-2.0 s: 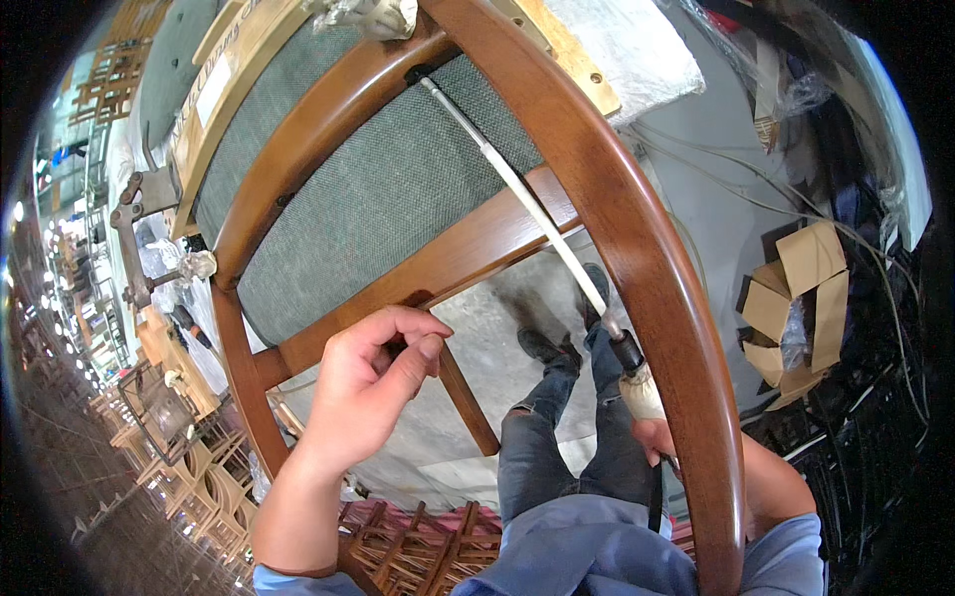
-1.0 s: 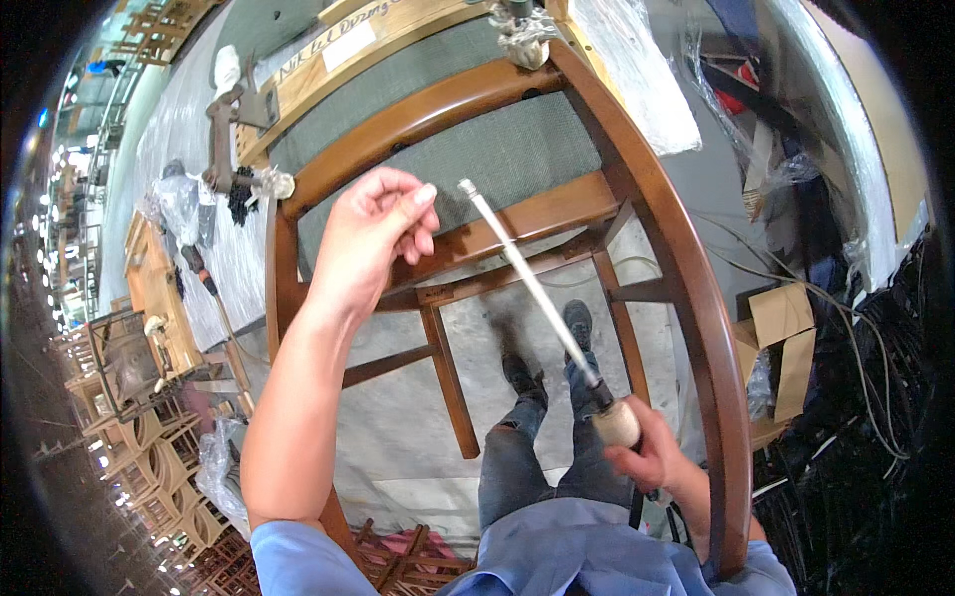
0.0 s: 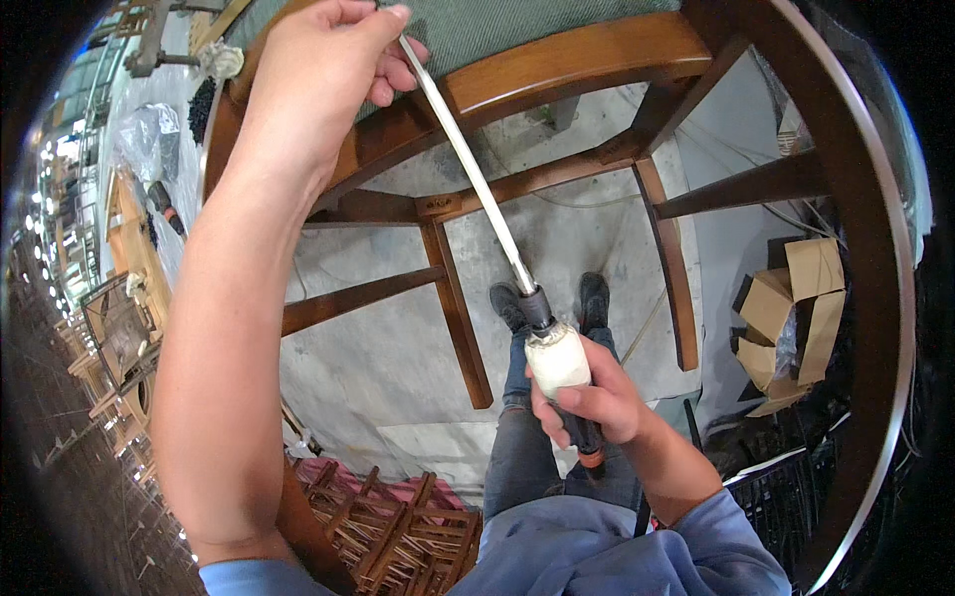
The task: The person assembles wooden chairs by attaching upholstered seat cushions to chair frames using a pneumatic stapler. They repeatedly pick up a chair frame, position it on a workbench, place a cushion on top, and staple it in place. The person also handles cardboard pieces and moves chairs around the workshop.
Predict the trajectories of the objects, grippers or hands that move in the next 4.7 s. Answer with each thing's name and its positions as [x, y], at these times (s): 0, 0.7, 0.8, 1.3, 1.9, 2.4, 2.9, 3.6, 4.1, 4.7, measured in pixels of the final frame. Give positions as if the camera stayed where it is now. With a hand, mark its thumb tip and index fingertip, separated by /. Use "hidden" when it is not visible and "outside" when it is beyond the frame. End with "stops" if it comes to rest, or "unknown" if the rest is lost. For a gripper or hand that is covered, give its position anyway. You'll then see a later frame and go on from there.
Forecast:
pneumatic screwdriver with long white shaft: [552, 349] [525, 320] [526, 322] [522, 308] [515, 353] [533, 347] [550, 331] [486, 435] [484, 433] [442, 420]
left hand: [407, 13]/[406, 29] [413, 29]/[398, 33] [416, 27]/[398, 33] [358, 28]/[354, 22] [317, 8]/[329, 1] outside outside [501, 64]/outside [531, 74]/outside [521, 119]/[481, 12]
right hand: [557, 396]/[531, 369] [523, 369]/[504, 344] [522, 367]/[504, 342] [512, 357]/[498, 332] [517, 402]/[514, 365] [545, 394]/[517, 365] [564, 372]/[512, 360] [427, 376]/[419, 346] [424, 382]/[414, 358] [392, 382]/[381, 366]

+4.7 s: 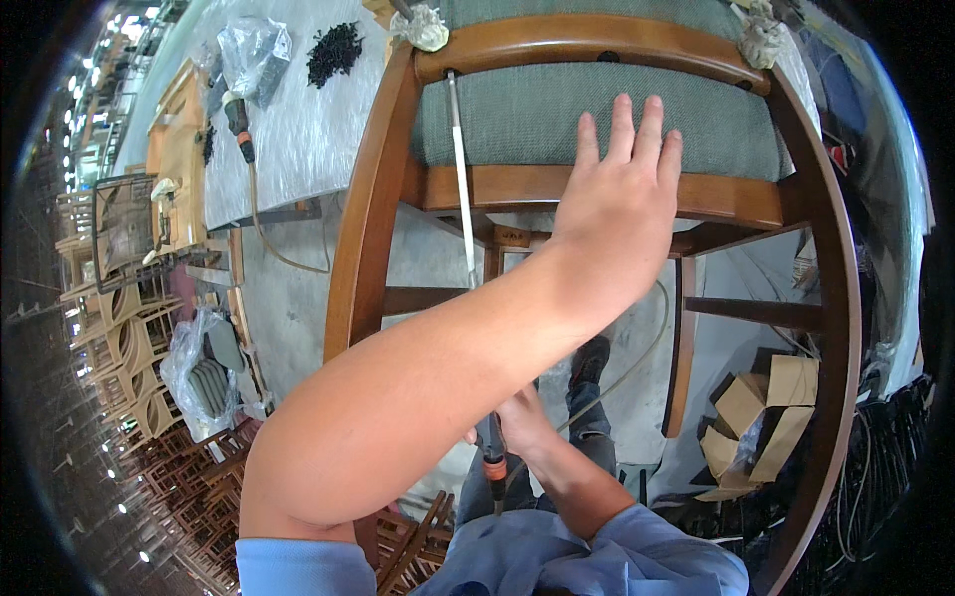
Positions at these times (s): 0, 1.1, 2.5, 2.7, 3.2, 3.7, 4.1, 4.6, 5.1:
pneumatic screwdriver with long white shaft: [488, 426] [831, 212] hidden [845, 121] [845, 121] [845, 121] [845, 121] [845, 121] hidden
wooden chair with green upholstered backrest: [552, 188] [552, 188] [552, 188] [552, 188] [614, 176] [610, 410] [645, 518] hidden hidden
metal toggle clamp with white wrapped handle: [415, 21] [415, 21] outside outside stops
left hand: [652, 218]/[667, 133] [640, 238]/[650, 135] outside outside [427, 154]/[428, 156] [412, 336]/[409, 319] [508, 445]/[503, 416] unknown
right hand: [467, 383]/[454, 366] [812, 217]/[826, 227] unknown

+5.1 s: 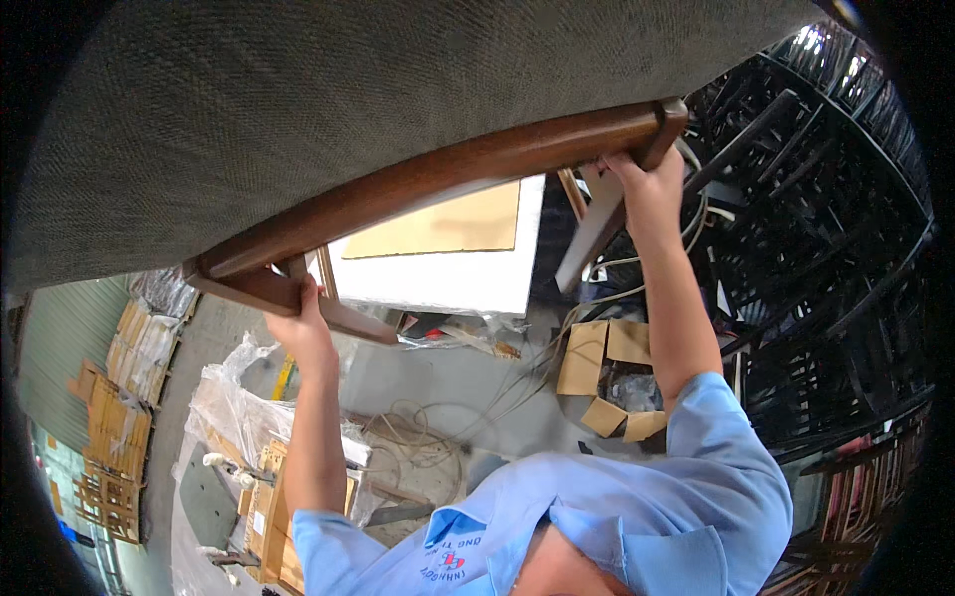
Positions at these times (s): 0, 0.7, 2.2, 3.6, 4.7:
wooden chair with green upholstered backrest: [440, 171] [397, 129] [484, 69] [464, 76] [455, 103]
left hand: [309, 279]/[284, 267] [340, 186]/[333, 183] [460, 250]/[456, 240] [457, 273]/[454, 256] [468, 262]/[467, 247]
right hand: [603, 157]/[614, 135] [472, 134]/[479, 127] [446, 124]/[460, 112] [448, 127]/[462, 113] [459, 181]/[470, 172]

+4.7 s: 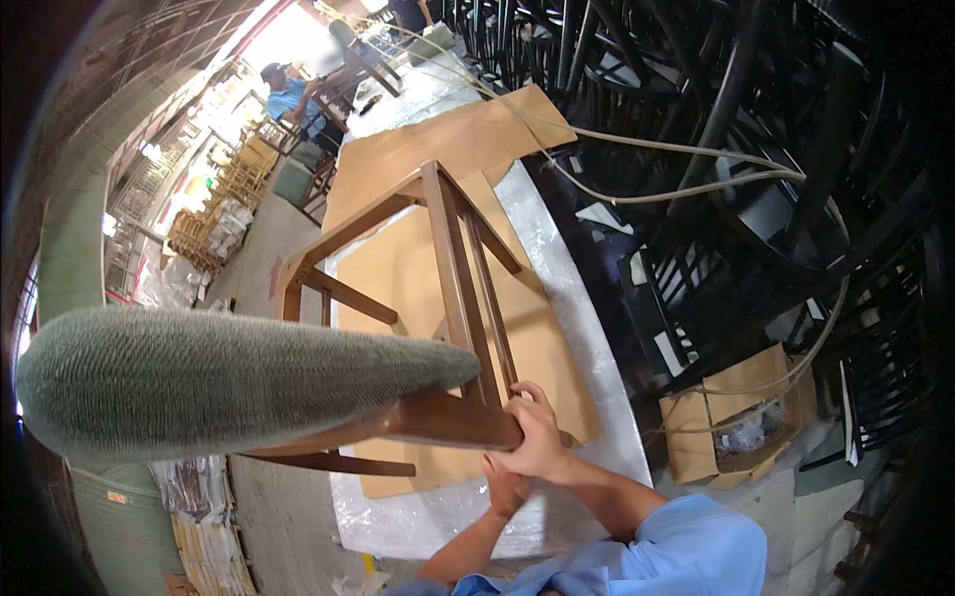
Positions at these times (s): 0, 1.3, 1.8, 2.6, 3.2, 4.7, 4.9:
wooden chair with green upholstered backrest: [403, 365] [337, 120] stops
left hand: [533, 464]/[518, 439] [539, 467]/[509, 442] [539, 467]/[508, 441] [541, 464]/[512, 440] [572, 501]/[561, 489] [353, 588]/[357, 591] [316, 553]/[319, 557]
right hand: [491, 441]/[501, 419] [534, 453]/[530, 426] [533, 453]/[529, 425] unknown

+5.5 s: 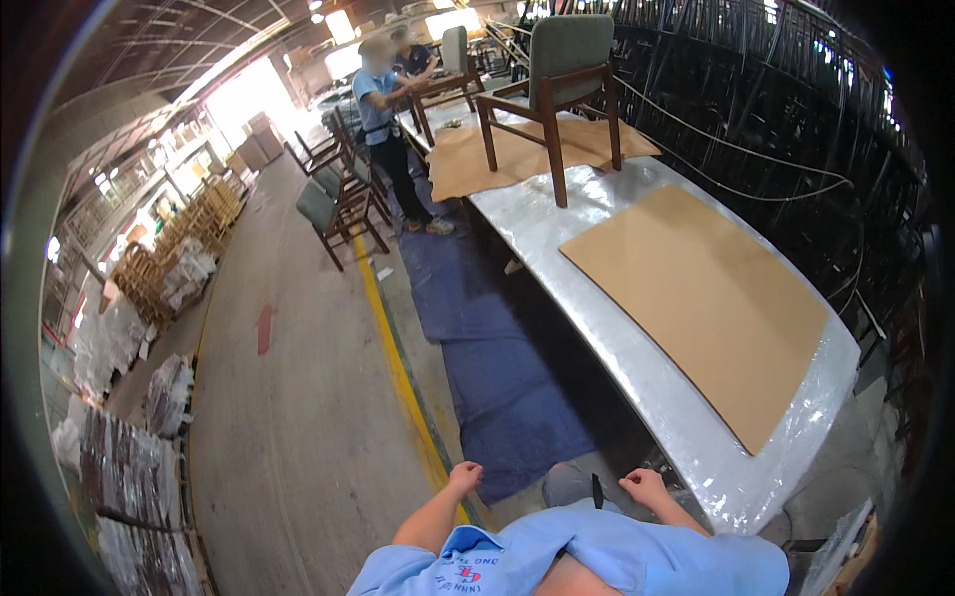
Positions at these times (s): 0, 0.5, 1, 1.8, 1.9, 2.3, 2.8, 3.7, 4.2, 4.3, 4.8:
wooden chair with green upholstered backrest: [555, 92] [555, 92] [548, 121] [544, 106] [545, 99] [555, 111] [555, 128] [513, 96] [499, 88] [499, 87] [490, 89]
large torn cardboard sheet: [530, 150] [530, 150] [530, 150] [511, 177] [507, 181] [510, 213] [503, 197] [503, 197] [507, 210] [507, 214] [483, 208]
left hand: [481, 465]/[482, 469] [443, 395]/[444, 401] [453, 261]/[455, 266] [451, 208]/[455, 210] [458, 218]/[462, 219] [462, 255]/[469, 260] [481, 130]/[480, 131] [455, 101]/[455, 104] [418, 205]/[410, 220] [419, 214]/[424, 228] [388, 232]/[387, 235]
right hand: [619, 481]/[625, 479] [550, 262]/[557, 264] [557, 133]/[572, 130] [554, 111]/[560, 117] [554, 100]/[560, 105] [571, 112]/[577, 117] [563, 123]/[572, 126] [505, 90]/[512, 91] [498, 83]/[504, 86] [498, 81]/[505, 86] [482, 87]/[495, 88]

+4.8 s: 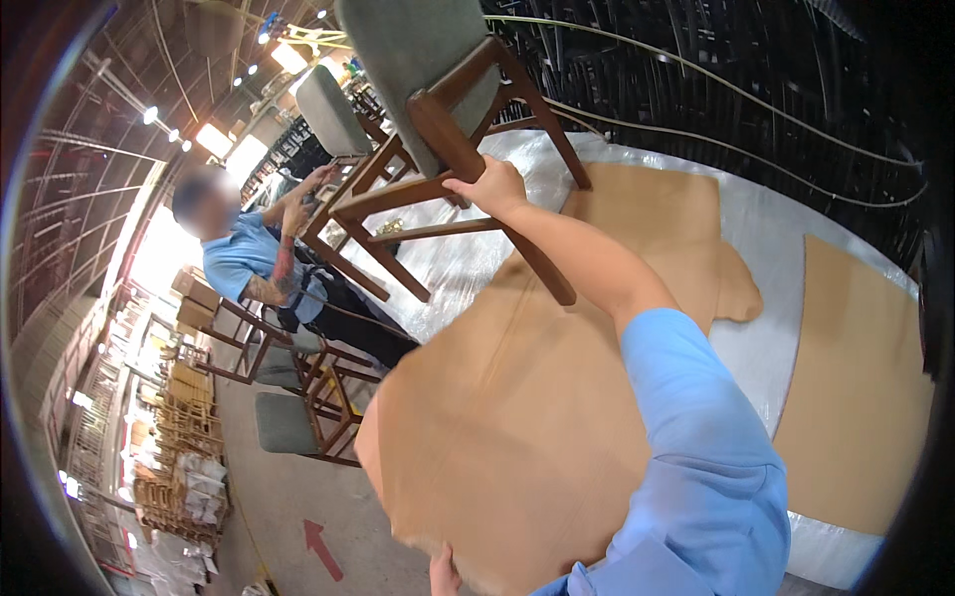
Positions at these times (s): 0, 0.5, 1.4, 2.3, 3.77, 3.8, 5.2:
wooden chair with green upholstered backrest: [448, 164] [466, 176] [473, 169] stops
large torn cardboard sheet: [545, 387] [521, 467] outside [751, 561] [855, 426] [856, 422] [833, 562]
rectangular cardboard sheet: [848, 387] [848, 387] [848, 387] [848, 387] [848, 387] [848, 387] [862, 365]
right hand: [448, 183]/[474, 166] [477, 196]/[498, 178] outside unknown

